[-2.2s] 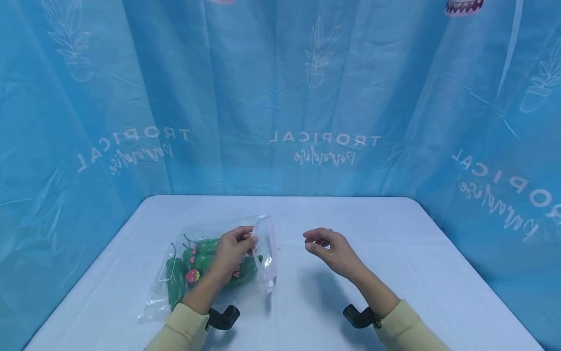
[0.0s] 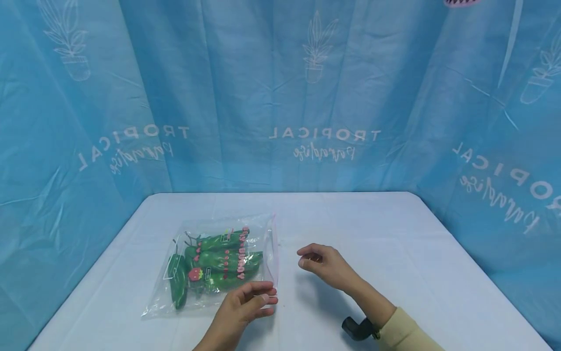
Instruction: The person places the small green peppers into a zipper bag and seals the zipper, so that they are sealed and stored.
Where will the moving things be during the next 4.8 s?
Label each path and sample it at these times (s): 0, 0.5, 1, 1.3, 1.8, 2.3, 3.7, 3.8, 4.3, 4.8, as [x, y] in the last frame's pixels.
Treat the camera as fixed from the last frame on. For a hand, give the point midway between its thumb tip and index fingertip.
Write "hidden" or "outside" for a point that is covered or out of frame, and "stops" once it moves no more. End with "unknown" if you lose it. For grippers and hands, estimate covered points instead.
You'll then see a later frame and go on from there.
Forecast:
left hand: [266, 284] [274, 305] [275, 308] [273, 306] [271, 301] [270, 296] [265, 298] [264, 298] [262, 296] [266, 294]
right hand: [292, 258] [284, 273] [276, 284] [272, 288] [269, 291] [268, 290] [263, 277] [263, 276] [262, 270] [261, 274]

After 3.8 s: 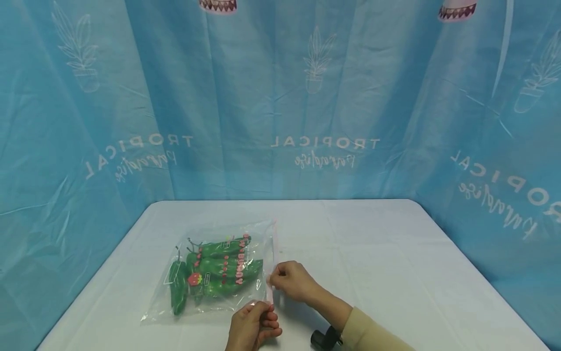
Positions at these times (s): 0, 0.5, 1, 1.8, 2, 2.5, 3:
right hand: [266, 281] [265, 275] [264, 280] [263, 264] [266, 256] [264, 243] [264, 236]

